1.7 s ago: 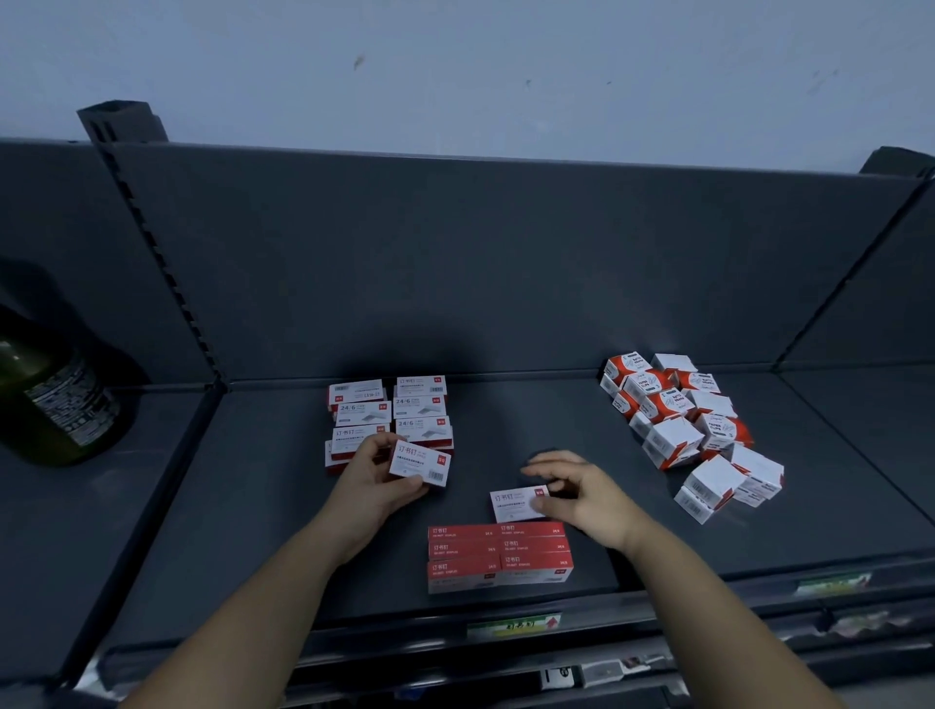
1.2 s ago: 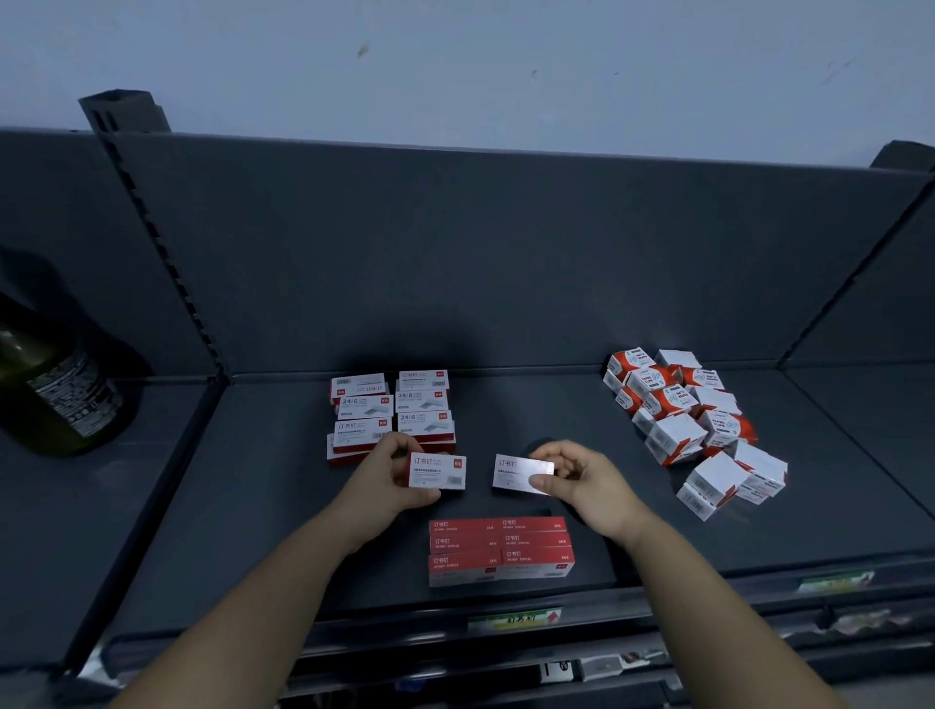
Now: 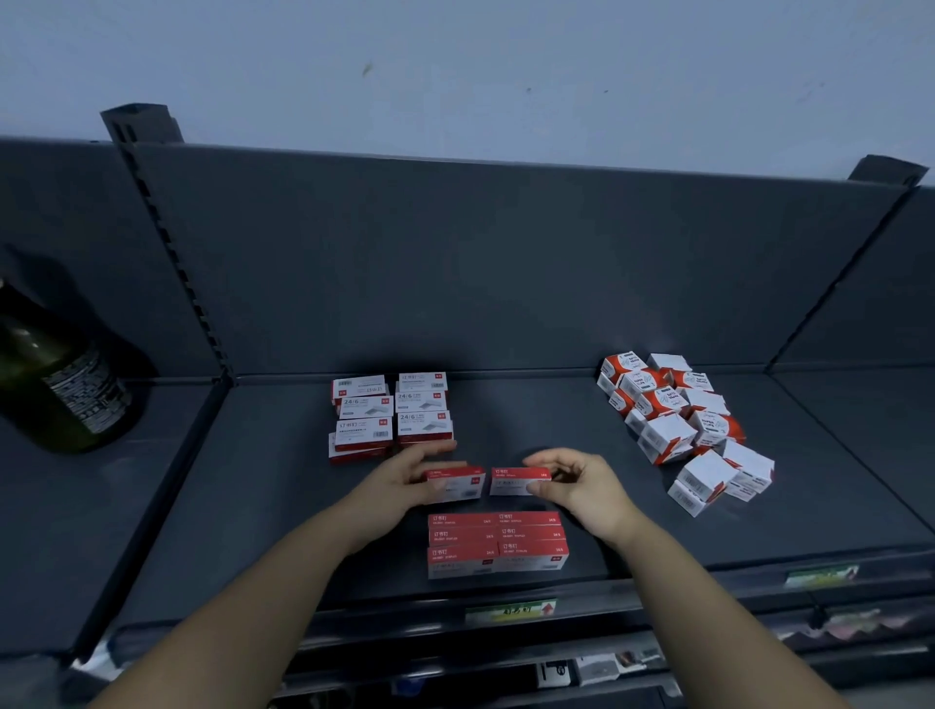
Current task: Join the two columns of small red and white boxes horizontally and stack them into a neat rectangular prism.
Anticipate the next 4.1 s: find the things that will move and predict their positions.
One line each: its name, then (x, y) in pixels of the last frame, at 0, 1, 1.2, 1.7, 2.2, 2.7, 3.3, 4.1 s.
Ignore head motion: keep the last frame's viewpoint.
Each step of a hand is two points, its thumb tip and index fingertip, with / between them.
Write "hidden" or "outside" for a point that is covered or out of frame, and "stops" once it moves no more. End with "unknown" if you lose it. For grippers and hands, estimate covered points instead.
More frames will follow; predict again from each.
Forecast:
small red and white staple box: (454, 484) (450, 491) (447, 467) (453, 486) (464, 503) stops
small red and white staple box: (520, 481) (520, 493) (521, 494) (521, 497) (527, 506) stops
left hand: (443, 483)/(457, 448) (415, 507)/(450, 489) (432, 506)/(443, 472) (429, 475)/(448, 475) (447, 491)/(457, 490) (445, 507)/(454, 499) (376, 454)/(387, 439) (370, 440)/(348, 427)
right hand: (526, 487)/(523, 465) (538, 480)/(523, 484) (538, 484)/(523, 484) (539, 488)/(525, 485) (537, 504)/(526, 501) (537, 505)/(525, 503) (521, 456)/(510, 455) (437, 429)/(446, 439)

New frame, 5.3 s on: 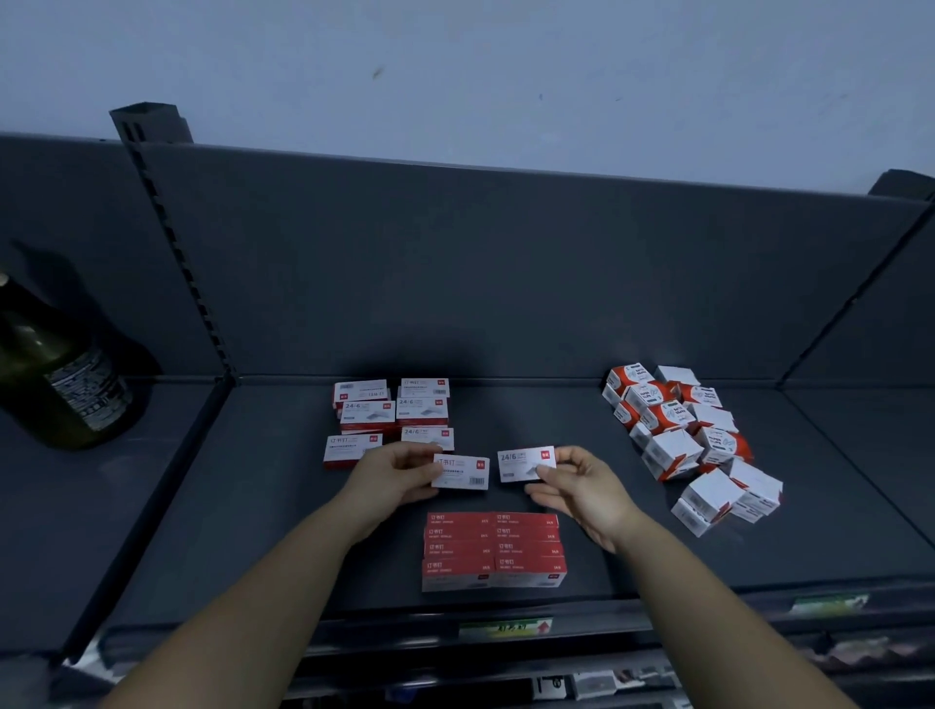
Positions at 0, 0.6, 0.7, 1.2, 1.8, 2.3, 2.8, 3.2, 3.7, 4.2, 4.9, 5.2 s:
small red and white staple box: (460, 471) (461, 469) (462, 469) (461, 474) (462, 475) (458, 487) (461, 505) stops
small red and white staple box: (526, 463) (518, 470) (519, 471) (518, 476) (519, 481) (516, 495) (515, 500) (523, 505) stops
small red and white staple box: (354, 447) (354, 447) (354, 447) (354, 447) (354, 447) (354, 447) (354, 447) (354, 447) (354, 447) (354, 447) (362, 452) (422, 466)
small red and white staple box: (428, 437) (428, 437) (428, 437) (428, 437) (428, 437) (428, 437) (428, 437) (428, 437) (428, 437) (428, 437) (440, 442) (502, 461)
left hand: (440, 469)/(442, 451) (436, 470)/(444, 448) (436, 470)/(444, 448) (434, 483)/(443, 452) (434, 492)/(442, 457) (448, 466)/(461, 471) (452, 497)/(470, 501) (453, 496)/(472, 503) (456, 495)/(477, 505) (386, 455)/(390, 439) (361, 460)/(340, 438) (420, 477)/(405, 445)
right hand: (536, 471)/(536, 463) (532, 478)/(533, 454) (533, 481)/(539, 447) (536, 487)/(536, 462) (538, 492)/(537, 455) (533, 484)/(518, 482) (532, 498)/(521, 497) (533, 499)/(520, 499) (533, 500)/(516, 503) (528, 473)/(516, 461) (443, 443)/(459, 432) (509, 481)/(517, 467)

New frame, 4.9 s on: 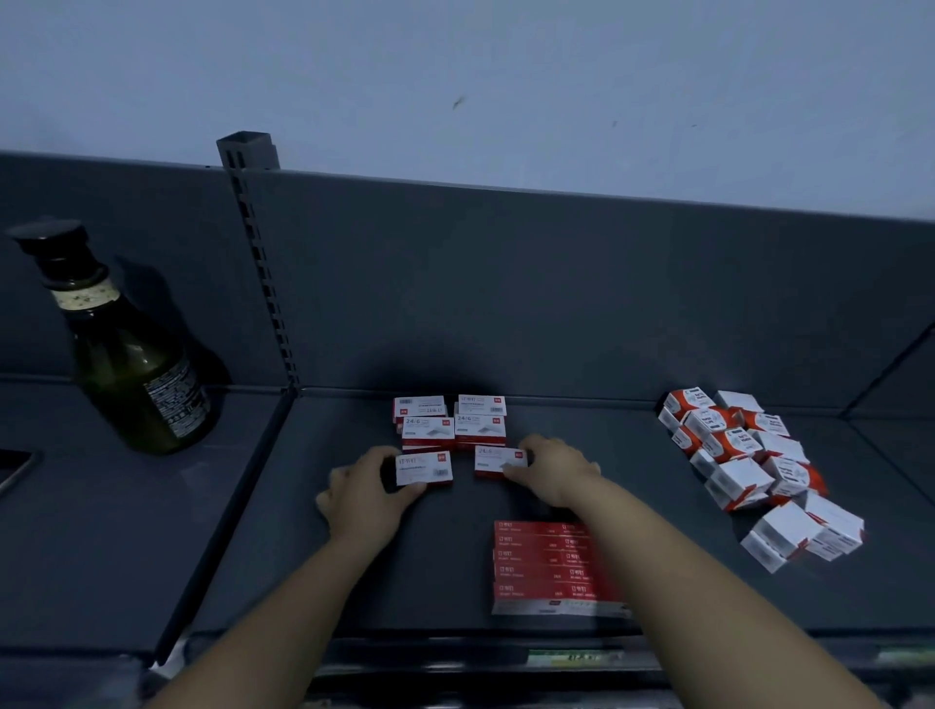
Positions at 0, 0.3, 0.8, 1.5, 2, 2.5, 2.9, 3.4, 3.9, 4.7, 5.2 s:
small red and white staple box: (424, 468) (485, 485) (501, 478) (502, 481) (512, 483) (516, 499) (517, 506) (525, 511) stops
small red and white staple box: (500, 460) (565, 484) (583, 483) (581, 490) (575, 489) (582, 499) (580, 506) (585, 517) stops
left hand: (424, 476)/(403, 452) (483, 495)/(468, 463) (499, 493)/(481, 462) (483, 487)/(484, 462) (493, 490)/(493, 455) (498, 512)/(496, 480) (480, 512)/(512, 492) (507, 499)/(522, 506) (511, 503)/(530, 508) (408, 432)/(389, 429) (422, 425)/(399, 435)
right hand: (503, 462)/(517, 451) (572, 504)/(579, 489) (602, 499)/(594, 486) (593, 501)/(595, 488) (583, 499)/(585, 485) (596, 509)/(596, 490) (601, 495)/(586, 492) (597, 510)/(580, 515) (597, 510)/(581, 514) (518, 435)/(525, 455) (479, 428)/(494, 441)

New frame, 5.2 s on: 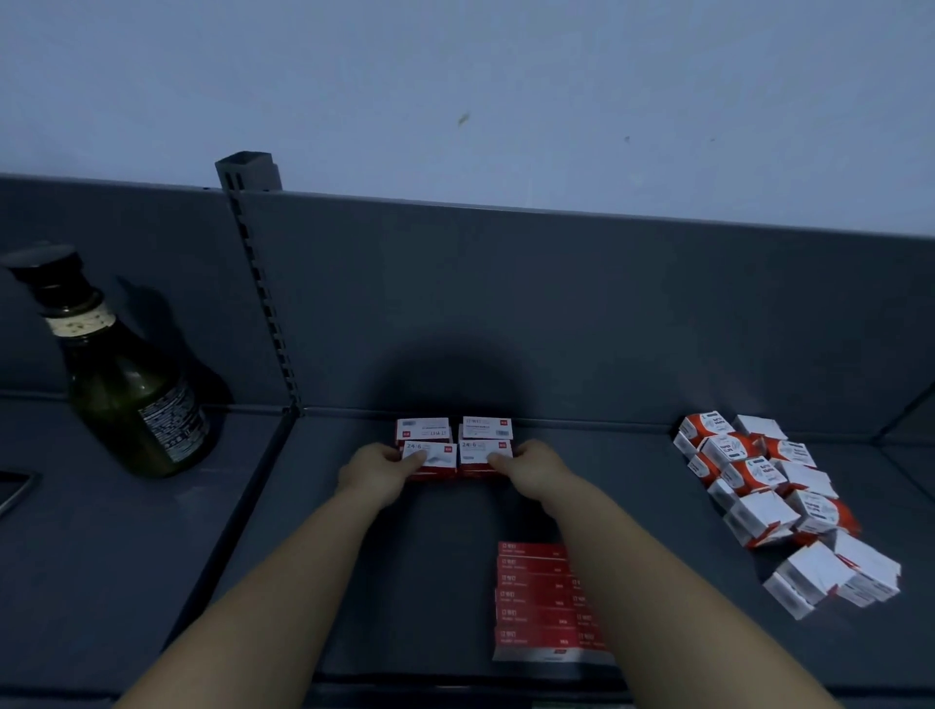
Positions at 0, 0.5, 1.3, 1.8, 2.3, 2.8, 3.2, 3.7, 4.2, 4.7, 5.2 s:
small red and white staple box: (430, 455) (450, 461) (522, 505) (524, 504) (518, 500) (517, 500) (519, 504) (521, 522) (532, 527) stops
small red and white staple box: (485, 452) (528, 470) (580, 509) (583, 512) (584, 509) (598, 504) (588, 518) (594, 528) (591, 532) (594, 541) (593, 540)
left hand: (425, 449)/(402, 458) (437, 464)/(428, 456) (504, 509)/(505, 485) (506, 510)/(504, 494) (501, 512)/(492, 482) (497, 508)/(495, 482) (498, 525)/(500, 492) (503, 535)/(511, 504) (510, 516)/(527, 519) (512, 526)/(533, 529) (501, 509)/(522, 514)
right hand: (484, 453)/(500, 465) (540, 470)/(541, 471) (594, 506)/(591, 487) (604, 528)/(605, 516) (597, 519)/(604, 493) (616, 515)/(615, 500) (608, 516)/(603, 507) (613, 536)/(605, 513) (613, 529)/(598, 535) (609, 538)/(594, 541) (614, 525)/(596, 530)

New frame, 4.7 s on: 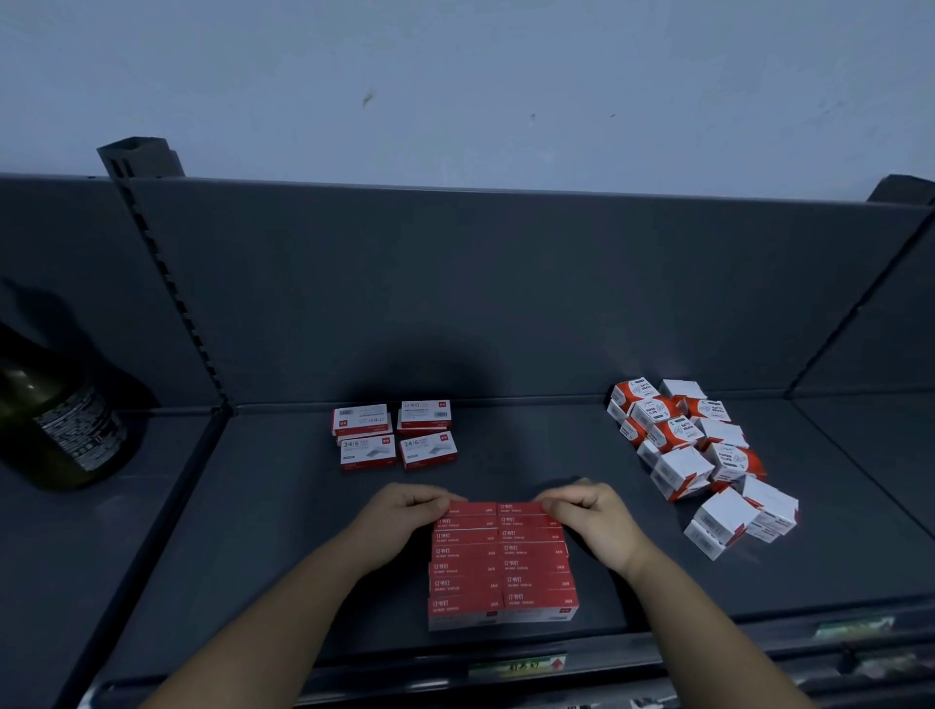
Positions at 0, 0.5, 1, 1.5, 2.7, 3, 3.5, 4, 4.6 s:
small red and white staple box: (367, 450) (367, 450) (368, 449) (370, 452) (453, 466) (450, 470) (449, 474) (447, 477) (462, 493)
small red and white staple box: (428, 449) (428, 449) (423, 448) (434, 452) (512, 475) (511, 482) (515, 479) (516, 480) (524, 492)
left hand: (447, 502)/(468, 503) (436, 487)/(457, 489) (361, 448)/(326, 446) (369, 455)/(348, 446) (428, 476)/(433, 464) (413, 480)/(440, 473) (439, 484)/(434, 452) (439, 490)/(435, 461) (435, 487)/(449, 487)
right hand: (542, 504)/(527, 509) (546, 491)/(528, 498) (436, 439)/(462, 441) (431, 456)/(465, 438) (535, 485)/(526, 471) (538, 481)/(522, 470) (532, 484)/(530, 464) (535, 488)/(538, 470) (558, 487)/(523, 491)

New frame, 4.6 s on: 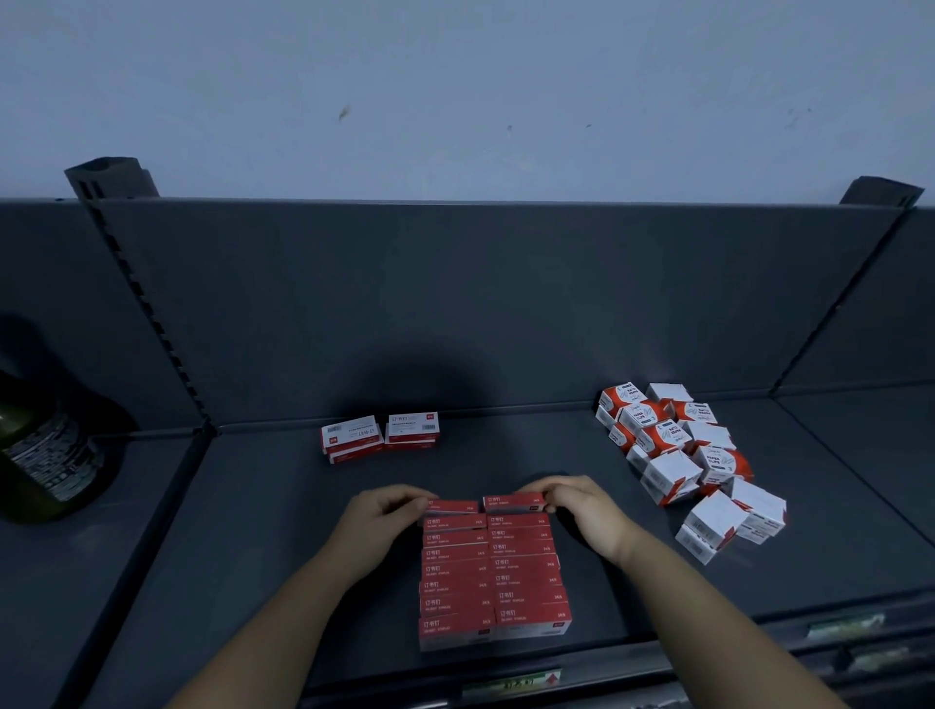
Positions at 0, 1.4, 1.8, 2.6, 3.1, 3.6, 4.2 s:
small red and white staple box: (351, 433) (351, 433) (350, 434) (359, 439) (448, 461) (449, 467) (439, 467)
small red and white staple box: (412, 424) (412, 424) (411, 426) (457, 445) (505, 461) (507, 464) (502, 473)
left hand: (424, 502)/(439, 502) (335, 451)/(336, 440) (343, 428)/(320, 447) (343, 454)/(339, 442) (435, 476)/(425, 469) (436, 480)/(428, 460) (427, 480)/(417, 474)
right hand: (547, 497)/(513, 502) (516, 450)/(500, 452) (430, 418)/(437, 439) (468, 450)/(474, 442) (522, 473)/(518, 464) (524, 475)/(519, 466) (520, 481)/(518, 472)

